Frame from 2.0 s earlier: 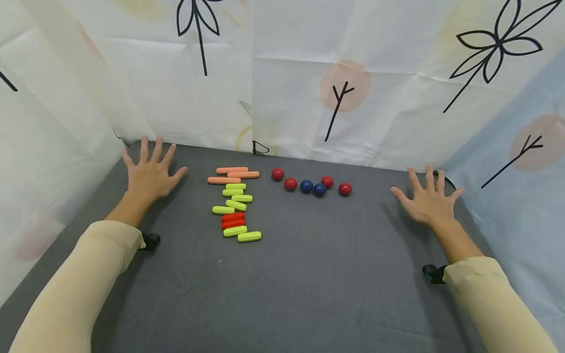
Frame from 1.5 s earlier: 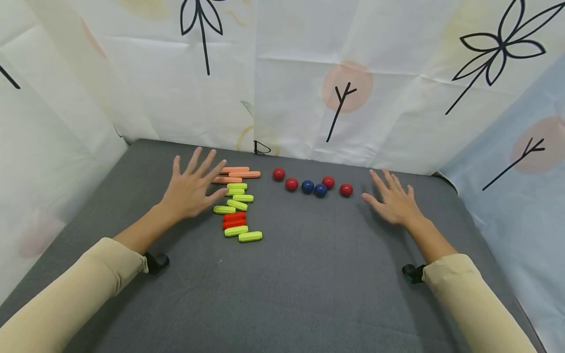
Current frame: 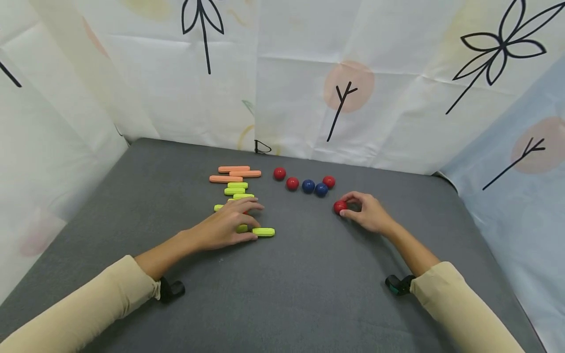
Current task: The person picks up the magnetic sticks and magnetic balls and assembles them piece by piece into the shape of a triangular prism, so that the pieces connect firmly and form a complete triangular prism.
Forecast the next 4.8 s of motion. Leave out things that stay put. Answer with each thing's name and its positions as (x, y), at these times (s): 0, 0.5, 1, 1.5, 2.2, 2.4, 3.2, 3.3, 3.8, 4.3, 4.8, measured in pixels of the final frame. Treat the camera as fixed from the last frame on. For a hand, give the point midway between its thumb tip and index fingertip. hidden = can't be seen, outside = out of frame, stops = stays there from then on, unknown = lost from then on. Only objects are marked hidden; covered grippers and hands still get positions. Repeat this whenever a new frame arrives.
red magnetic ball: (340, 207) (323, 226) (320, 229) (321, 232) (320, 232) (320, 232) (321, 231) (321, 231) (320, 231) (322, 235) (322, 238)
short yellow magnetic stick: (263, 232) (291, 229) (303, 228) (303, 230) (303, 229) (302, 228) (303, 226) (303, 226) (303, 227) (307, 224) (310, 224)
red magnetic ball: (280, 174) (280, 174) (280, 174) (280, 174) (280, 174) (280, 174) (275, 209) (277, 213) (285, 223) (293, 214) (297, 212)
left hand: (256, 237) (284, 231) (296, 230) (294, 232) (282, 169) (281, 166) (276, 201) (278, 207) (288, 217) (262, 222) (233, 236)
right hand: (341, 208) (322, 226) (317, 229) (318, 231) (317, 231) (318, 231) (317, 230) (317, 230) (317, 229) (320, 234) (320, 238)

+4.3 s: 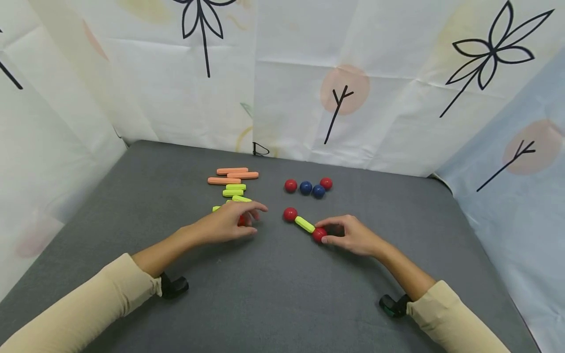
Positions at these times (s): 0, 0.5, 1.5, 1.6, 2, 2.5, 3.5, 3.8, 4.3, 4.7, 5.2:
short yellow magnetic stick: (234, 231) (234, 231) (294, 242) (298, 241) stops
short red magnetic stick: (233, 224) (233, 224) (233, 224) (233, 224) (233, 224) (235, 224) (245, 231) (274, 226) (288, 225) stops
left hand: (260, 223) (231, 237) (291, 238) (295, 238) (290, 232) (240, 221) (245, 230) (270, 222) (285, 219) (287, 216) (286, 182)

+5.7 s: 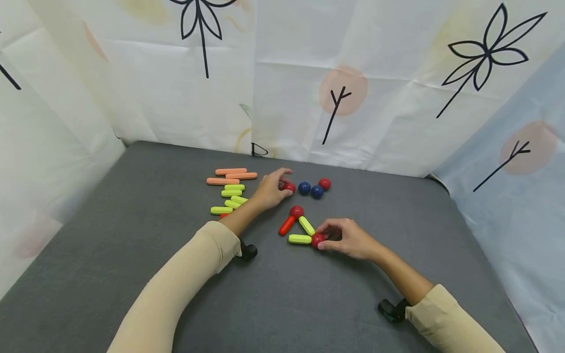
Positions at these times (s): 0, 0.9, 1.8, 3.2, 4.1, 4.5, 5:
red magnetic ball: (290, 188) (278, 238) stops
short red magnetic stick: (224, 216) (224, 216) (224, 216) (224, 216) (224, 216) (232, 218) (262, 213)
left hand: (291, 182) (279, 234) (282, 234) (283, 231) (235, 209) (231, 218) (262, 213)
right hand: (316, 242) (316, 242) (310, 221) (312, 229) (315, 237) stops

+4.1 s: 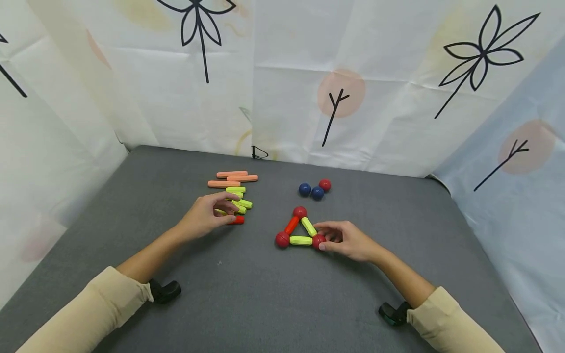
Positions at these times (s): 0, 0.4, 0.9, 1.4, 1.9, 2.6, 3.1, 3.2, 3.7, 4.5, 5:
short red magnetic stick: (236, 220) (232, 219) (262, 214) (300, 201) stops
short yellow magnetic stick: (220, 212) (220, 212) (220, 212) (220, 212) (220, 212) (221, 213) (260, 217) (268, 219) (284, 228) stops
left hand: (236, 211) (233, 220) (263, 214) (301, 204) (276, 202) (222, 210) (259, 221) (268, 222) (285, 231) (281, 240) (280, 241)
right hand: (315, 238) (316, 238) (316, 238) (315, 238) (316, 238) (315, 238) (315, 238) (315, 238) (315, 237) (328, 189) (325, 185)

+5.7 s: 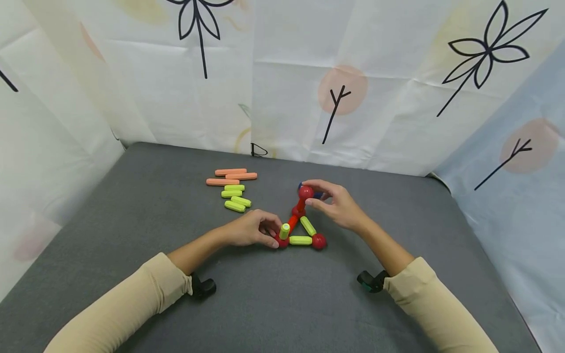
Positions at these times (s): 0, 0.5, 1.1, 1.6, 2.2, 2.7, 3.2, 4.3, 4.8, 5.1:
blue magnetic ball: (318, 194) (318, 194) (319, 188) (299, 196) (285, 223) stops
long orange magnetic stick: (222, 181) (222, 181) (222, 181) (222, 181) (222, 181) (222, 181) (222, 181) (257, 184) (290, 207) (293, 208)
left hand: (279, 241) (279, 241) (279, 241) (278, 241) (280, 240) (278, 240) (234, 181) (254, 181) (285, 212) (288, 216)
right hand: (304, 195) (318, 182) (320, 187) (301, 198) (289, 224) (311, 236) stops

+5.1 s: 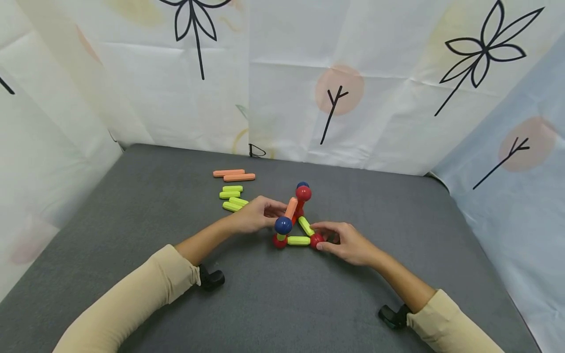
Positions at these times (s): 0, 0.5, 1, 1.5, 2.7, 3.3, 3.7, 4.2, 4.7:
red magnetic ball: (317, 241) (317, 241) (317, 241) (317, 241) (317, 241) (316, 241) (310, 247) (298, 247) (297, 247)
red magnetic ball: (298, 214) hidden hidden hidden hidden hidden (309, 214) (318, 220) (317, 221)
short yellow magnetic stick: (299, 240) (299, 240) (299, 240) (299, 240) (299, 240) (299, 240) (294, 236) (290, 230) (290, 230)
red magnetic ball: (280, 242) (280, 242) (280, 242) (280, 242) (280, 242) (281, 241) (279, 227) (282, 216) (282, 215)
short red magnetic stick: (300, 205) hidden hidden hidden hidden hidden (314, 206) (321, 212) (321, 213)
short yellow magnetic stick: (281, 236) (281, 236) (281, 236) (281, 236) (281, 236) (281, 236) (280, 219) (285, 208) (284, 207)
red magnetic ball: (304, 193) (304, 193) (304, 193) (304, 193) (304, 193) (304, 193) (317, 196) (326, 203) (327, 203)
blue magnetic ball: (282, 226) (282, 226) (282, 226) (282, 226) (282, 226) (282, 226) (283, 208) (286, 196) (287, 195)
long orange magnetic stick: (290, 209) (295, 212) (295, 211) (295, 211) hidden hidden (297, 211) (303, 209) (302, 209)
short yellow magnetic stick: (232, 207) (232, 207) (232, 207) (240, 213) (294, 207) (294, 207) (300, 201) (307, 198) (307, 198)
left hand: (286, 217) (287, 219) (236, 201) (242, 211) (292, 196) (282, 232) (280, 219) (283, 209) (261, 194)
right hand: (312, 238) (312, 237) (312, 238) (312, 238) (312, 237) (313, 240) (310, 248) (325, 230) (318, 221)

